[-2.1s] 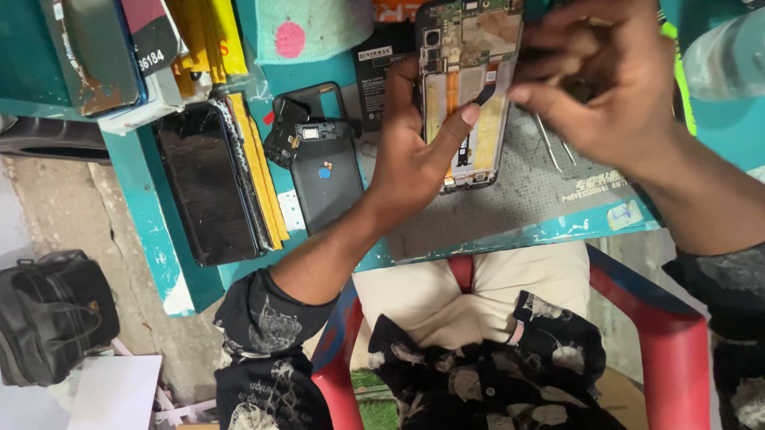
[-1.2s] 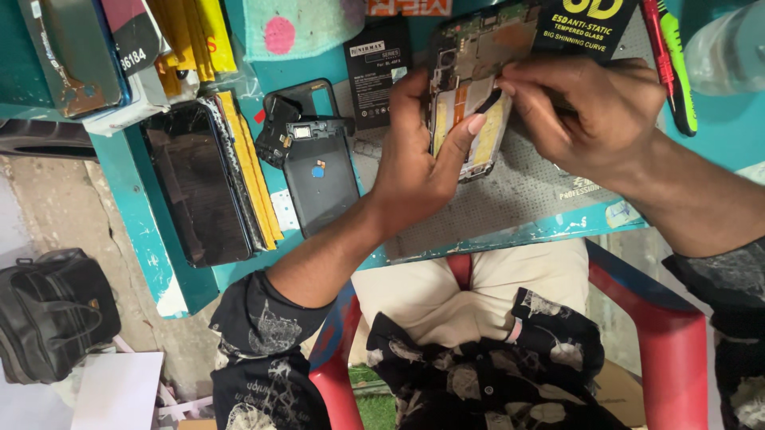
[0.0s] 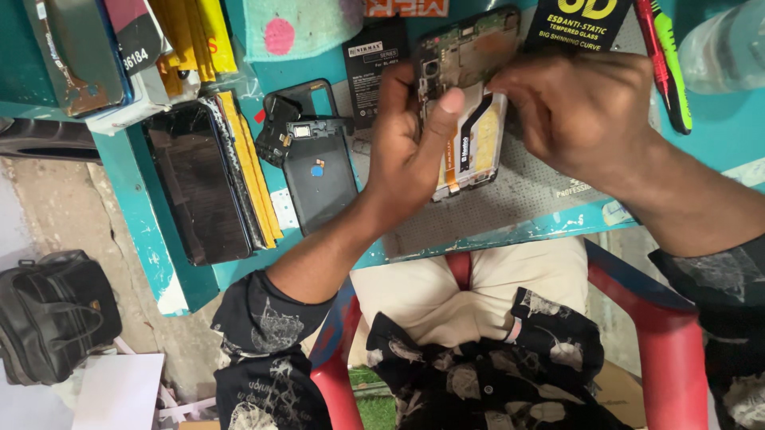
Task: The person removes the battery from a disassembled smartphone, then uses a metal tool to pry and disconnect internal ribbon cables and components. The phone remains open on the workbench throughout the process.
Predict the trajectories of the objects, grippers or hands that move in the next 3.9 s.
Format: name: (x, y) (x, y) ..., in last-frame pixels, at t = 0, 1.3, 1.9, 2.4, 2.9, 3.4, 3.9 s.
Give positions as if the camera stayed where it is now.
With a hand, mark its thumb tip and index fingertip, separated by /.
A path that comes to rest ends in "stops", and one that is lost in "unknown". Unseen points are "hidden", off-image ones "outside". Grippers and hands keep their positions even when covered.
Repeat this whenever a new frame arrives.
opened smartphone with exposed circuit board: (466, 103) (448, 97) (429, 91) (434, 93) (451, 98) (479, 113) (479, 108)
left hand: (453, 104)/(440, 80) (426, 82)/(418, 66) (386, 61)/(390, 55) (389, 67)/(396, 57) (415, 81)/(419, 53) (451, 106)/(463, 83) (464, 116)/(463, 82)
right hand: (505, 75)/(513, 82) (494, 100)/(498, 95) (502, 191)/(493, 200) (502, 206)/(498, 206) (537, 88)/(547, 70) (511, 95)/(525, 65) (520, 97)/(528, 65)

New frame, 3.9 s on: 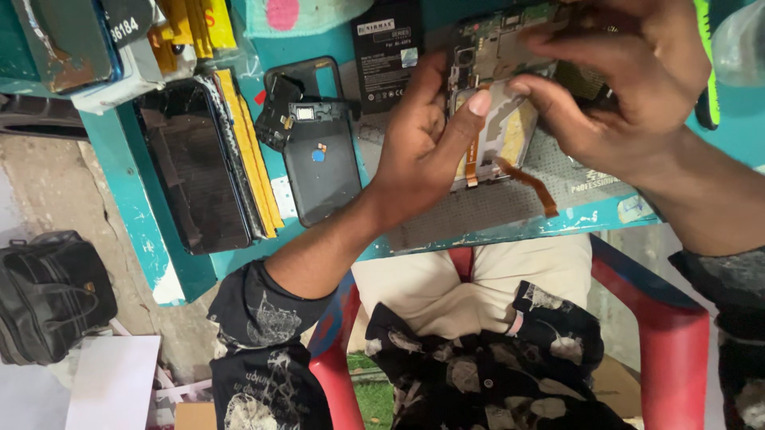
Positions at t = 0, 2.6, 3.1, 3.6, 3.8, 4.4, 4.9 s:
opened smartphone with exposed circuit board: (497, 96) (459, 194) (470, 205) (469, 205) (470, 205) (470, 203) (478, 207)
left hand: (481, 104)/(480, 66) (454, 220)/(433, 165) (456, 217)/(450, 176) (459, 218)/(451, 176) (461, 217)/(453, 175) (462, 218)/(454, 178) (464, 222)/(462, 177)
right hand: (542, 85)/(556, 49) (511, 127)/(510, 116) (510, 148)/(517, 130) (507, 157)/(504, 131) (506, 155)/(508, 133) (508, 158)/(512, 128) (512, 130)/(513, 122)

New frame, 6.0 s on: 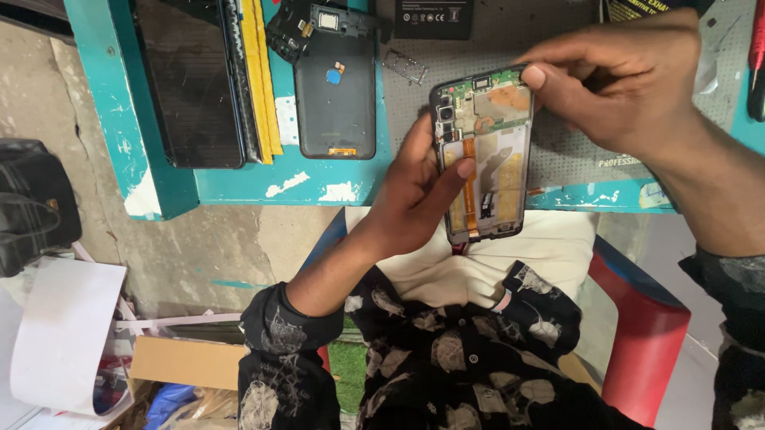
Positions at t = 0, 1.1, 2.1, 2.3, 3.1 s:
right hand: (527, 62)/(528, 55) (523, 103)/(511, 53) (516, 107)/(505, 51) (515, 108)/(503, 54) (523, 96)/(508, 60)

